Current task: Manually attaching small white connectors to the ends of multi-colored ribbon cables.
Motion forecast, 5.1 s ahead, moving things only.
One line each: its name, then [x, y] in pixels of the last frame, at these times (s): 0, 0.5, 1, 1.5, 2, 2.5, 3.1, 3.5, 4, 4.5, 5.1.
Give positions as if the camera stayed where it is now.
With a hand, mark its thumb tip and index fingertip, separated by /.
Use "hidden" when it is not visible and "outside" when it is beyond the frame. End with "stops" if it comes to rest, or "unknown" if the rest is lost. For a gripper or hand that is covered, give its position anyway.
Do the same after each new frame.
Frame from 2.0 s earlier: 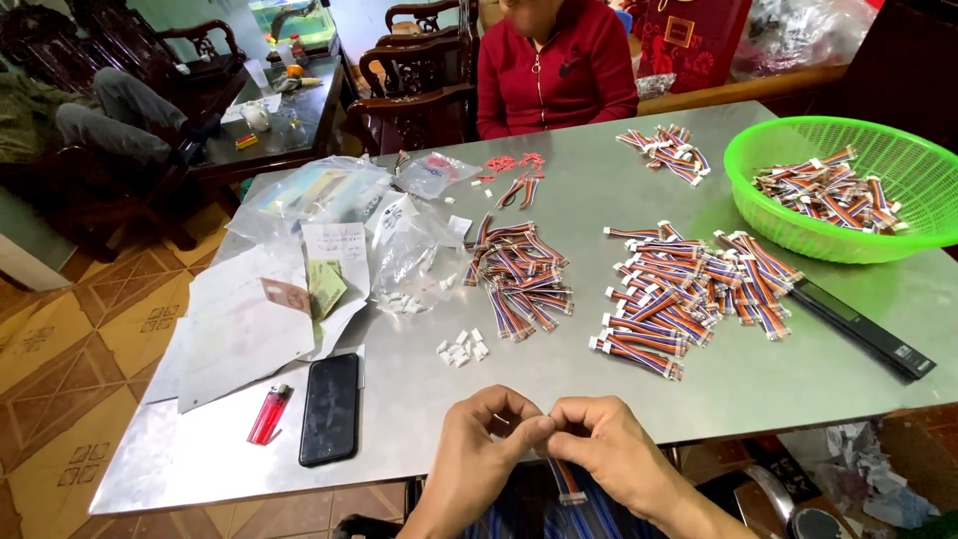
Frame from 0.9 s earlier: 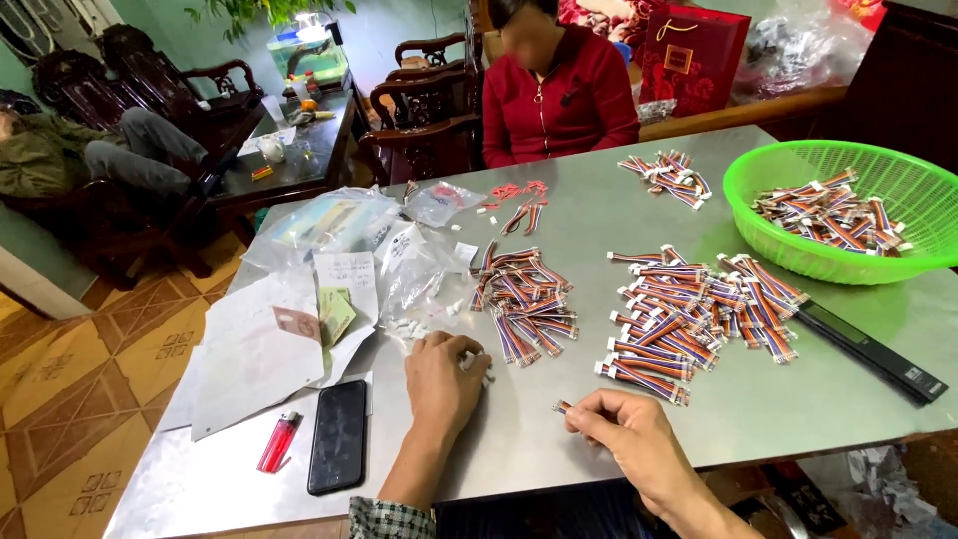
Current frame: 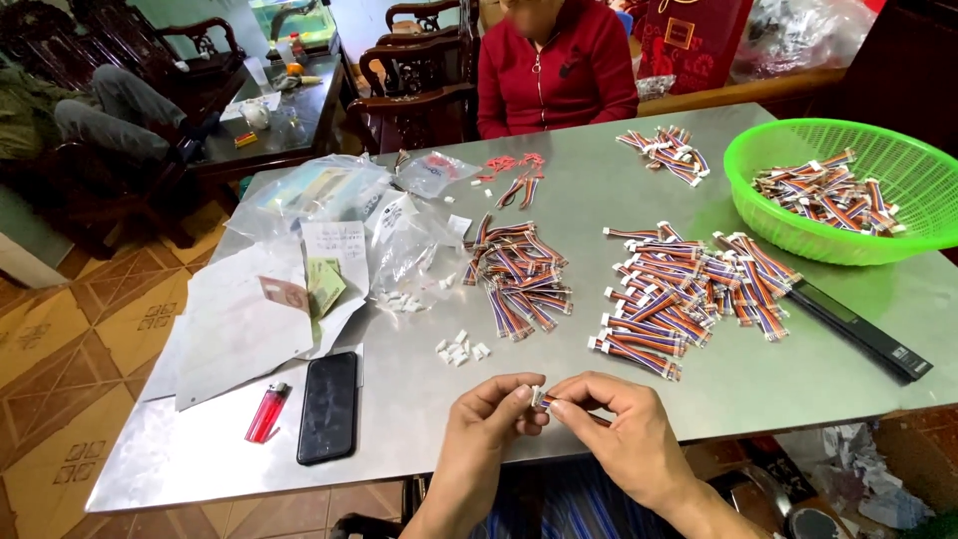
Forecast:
multi-colored ribbon cable: [566, 407] [570, 410] [577, 414] [580, 415] [577, 415] [574, 417] [562, 419] [610, 375] [626, 359] stops
multi-colored ribbon cable: hidden hidden hidden hidden hidden hidden hidden hidden [498, 304] [459, 316] [552, 381]
small white connector: [536, 395] [540, 401] [542, 409] [542, 410] [540, 406] [541, 406] [539, 407] [578, 365] [597, 349] stops
left hand: [531, 389]/[545, 380] [536, 393]/[549, 390] [539, 411]/[549, 398] [535, 412]/[550, 402] [534, 405]/[548, 397] [537, 397]/[542, 416] [534, 401]/[534, 420] [533, 371]/[527, 354] [521, 320]/[487, 322] [470, 329]/[470, 314] [553, 413]/[529, 371]
right hand: [556, 405]/[550, 415] [556, 405]/[555, 428] [559, 411]/[568, 433] [552, 412]/[556, 430] [548, 413]/[551, 429] [545, 414]/[538, 432] [539, 416]/[544, 435] [582, 372]/[586, 383] [610, 365]/[612, 353] [612, 363]/[612, 354] [539, 411]/[544, 419]

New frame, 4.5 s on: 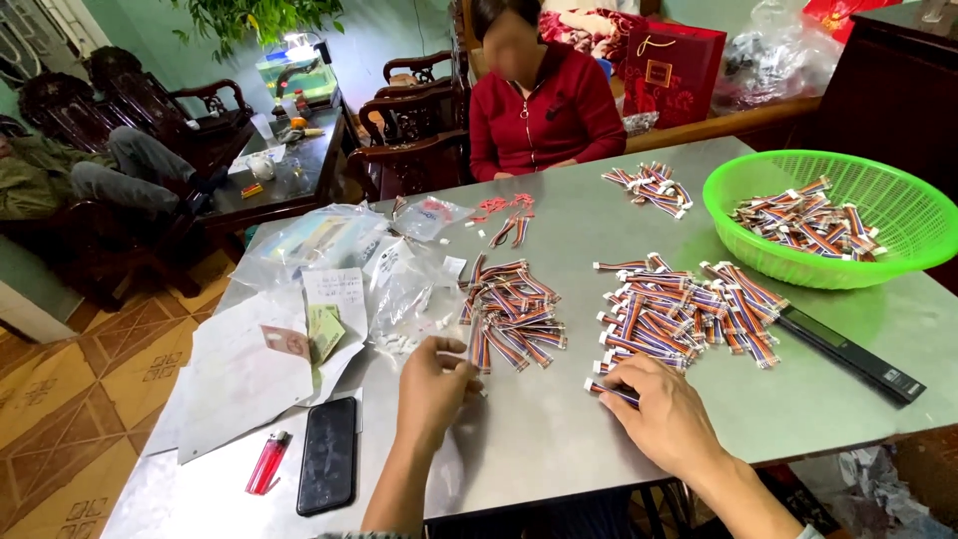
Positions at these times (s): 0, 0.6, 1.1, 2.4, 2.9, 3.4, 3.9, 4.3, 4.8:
multi-colored ribbon cable: [454, 356] [545, 418] [550, 459] [553, 451] [573, 421] [566, 429] [565, 436] [561, 442] [564, 444]
left hand: [464, 368]/[464, 353] [546, 450]/[522, 409] [552, 493]/[536, 432] [525, 432]/[519, 445] [478, 395]/[488, 372] [486, 399]/[488, 402] [523, 423]/[529, 413] [527, 427]/[535, 420] [531, 433]/[538, 427]
right hand: [607, 397]/[606, 387] [533, 449]/[538, 457] [538, 445]/[547, 455] [532, 452]/[529, 460] [565, 426]/[564, 436] [558, 429]/[563, 446] [551, 437]/[541, 443] [548, 442]/[540, 451] [549, 444]/[554, 463]

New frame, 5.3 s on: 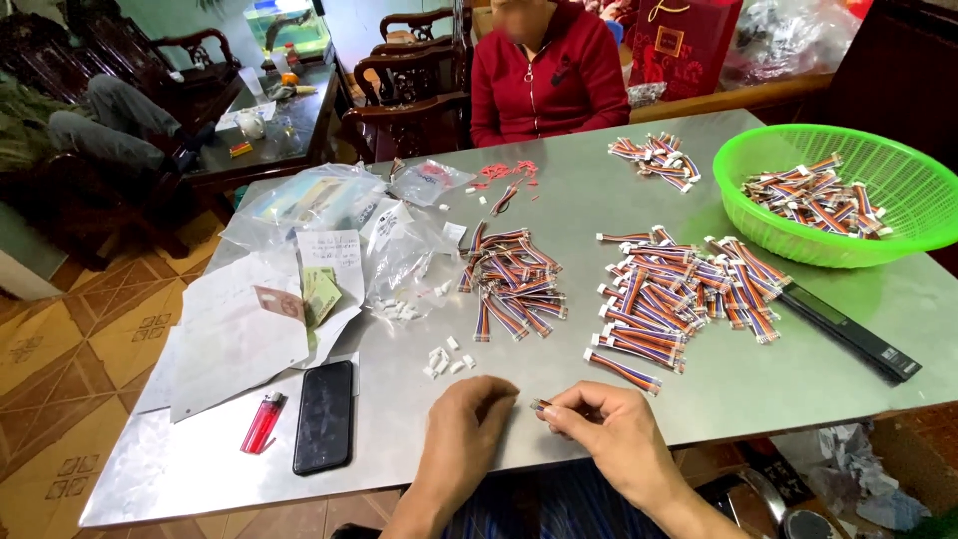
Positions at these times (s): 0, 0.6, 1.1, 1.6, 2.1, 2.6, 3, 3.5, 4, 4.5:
multi-colored ribbon cable: [557, 410] [557, 416] [551, 426] [548, 422] [545, 425] [555, 427] [548, 429] [564, 435] [571, 406] [569, 407]
small white connector: hidden hidden [506, 392] [506, 392] [506, 392] [506, 392] [506, 392] [506, 392] [510, 390] [523, 408]
left hand: [509, 399]/[516, 397] [535, 402]/[533, 405] [533, 415]/[528, 426] [530, 416]/[530, 417] [528, 418]/[530, 423] [526, 418]/[531, 425] [530, 417]/[529, 426] [525, 420]/[528, 435] [511, 396]/[504, 390] [530, 415]/[525, 402]
right hand: [545, 412]/[544, 422] [535, 421]/[530, 426] [535, 428]/[536, 441] [538, 426]/[542, 441] [535, 429]/[540, 447] [541, 427]/[539, 442] [536, 430]/[538, 447] [534, 432]/[531, 444] [555, 407]/[558, 421] [549, 406]/[546, 420]

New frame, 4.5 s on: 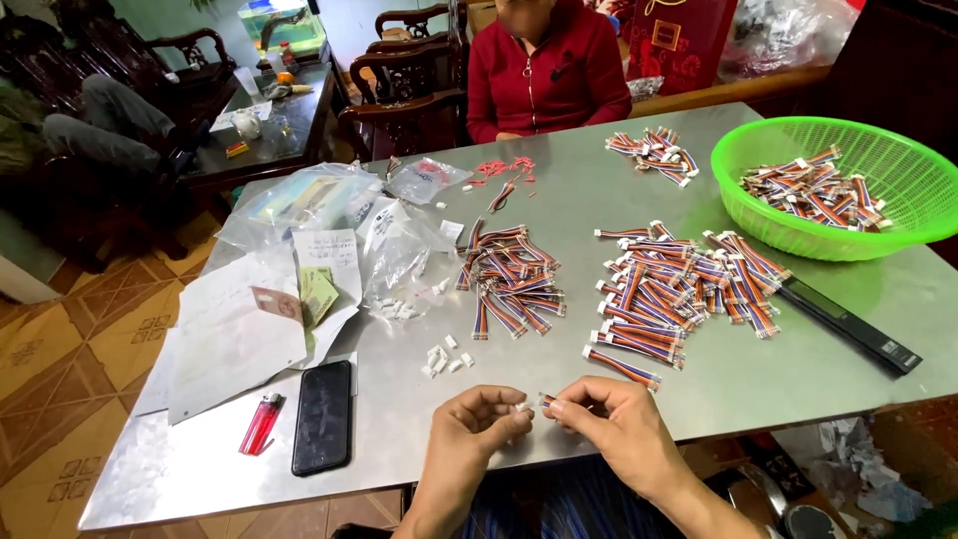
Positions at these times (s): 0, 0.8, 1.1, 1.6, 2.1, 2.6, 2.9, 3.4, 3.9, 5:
left hand: [530, 414]/[525, 401] [522, 397]/[532, 388] [525, 400]/[534, 393] [525, 403]/[537, 402] [524, 399]/[535, 397] [528, 408]/[538, 406] [531, 420]/[539, 405] [528, 411]/[537, 404] [530, 411]/[537, 406] [538, 411]/[545, 410]
right hand: [549, 405]/[546, 419] [546, 413]/[541, 427] [545, 414]/[540, 426] [546, 415]/[550, 438] [545, 413]/[544, 428] [546, 419]/[555, 440] [548, 419]/[558, 437] [545, 419]/[542, 434] [544, 414]/[540, 424] [549, 407]/[546, 421]

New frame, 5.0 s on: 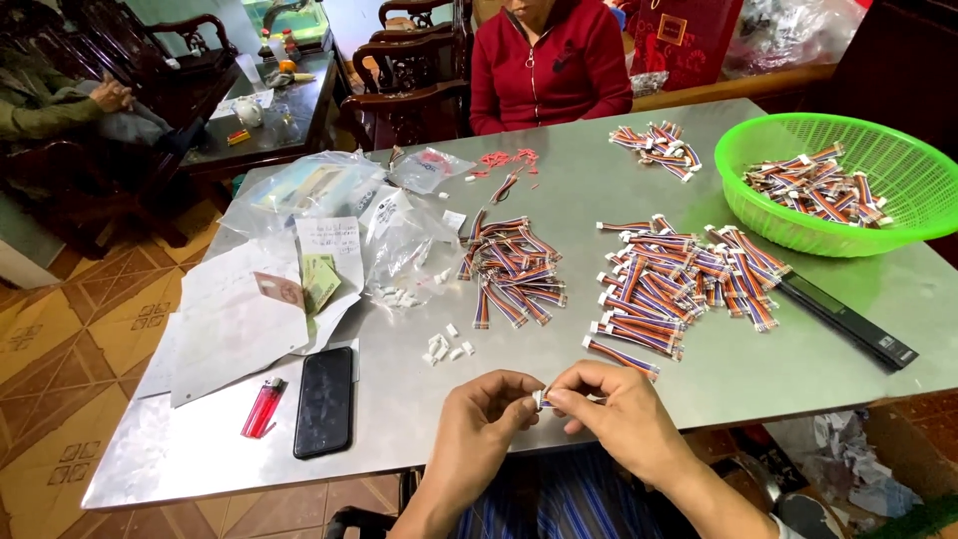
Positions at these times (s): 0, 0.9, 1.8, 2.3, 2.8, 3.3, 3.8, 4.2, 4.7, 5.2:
multi-colored ribbon cable: [572, 398] [567, 405] [565, 409] [565, 409] [586, 413] [622, 343] [618, 350] [618, 351] [623, 361] [623, 361]
multi-colored ribbon cable: hidden hidden hidden hidden hidden hidden [474, 263] [461, 282] [549, 363] [551, 387]
multi-colored ribbon cable: hidden hidden hidden hidden hidden hidden [509, 312] [478, 324] stops
small white connector: [539, 398] [531, 395] [538, 394] [532, 397] [552, 385] [595, 335] [590, 345] stops
left hand: [537, 396]/[545, 396] [528, 393]/[535, 391] [534, 392]/[537, 408] [524, 384]/[528, 404] [546, 378]/[546, 398] [517, 329]/[488, 317] [446, 308]/[458, 299] [453, 304]/[453, 298] [550, 396]/[529, 358] [556, 420]/[530, 362]
right hand: [548, 393]/[545, 406] [540, 412]/[535, 407] [538, 405]/[539, 421] [535, 407]/[538, 421] [556, 394]/[564, 405] [602, 345]/[603, 348] [598, 359]/[606, 340] [599, 355]/[607, 341] [541, 398]/[538, 395] [539, 398]/[540, 408]

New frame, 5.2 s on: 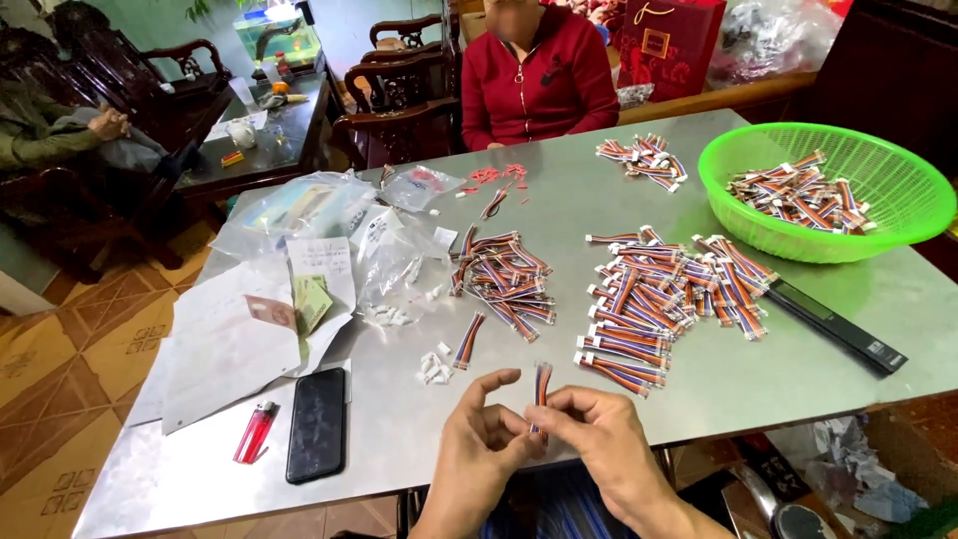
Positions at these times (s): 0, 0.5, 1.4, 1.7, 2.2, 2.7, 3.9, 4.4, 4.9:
multi-colored ribbon cable: [540, 401] [539, 452] [544, 424] [565, 408] [551, 400] [554, 411] [557, 420] [564, 426] [558, 420]
left hand: [546, 435]/[519, 376] [530, 422]/[526, 411] [520, 404]/[514, 423] [465, 363]/[455, 347] [443, 343]/[444, 340] [512, 392]/[525, 384] [520, 409]/[531, 404] [521, 416]/[529, 406] [525, 416]/[532, 410]
right hand: [529, 412]/[530, 423] [522, 426]/[539, 449] [524, 420]/[518, 432] [547, 397]/[543, 408] [541, 404]/[539, 414] [536, 411]/[529, 422] [541, 422]/[545, 442] [538, 419]/[541, 437] [537, 419]/[539, 432]

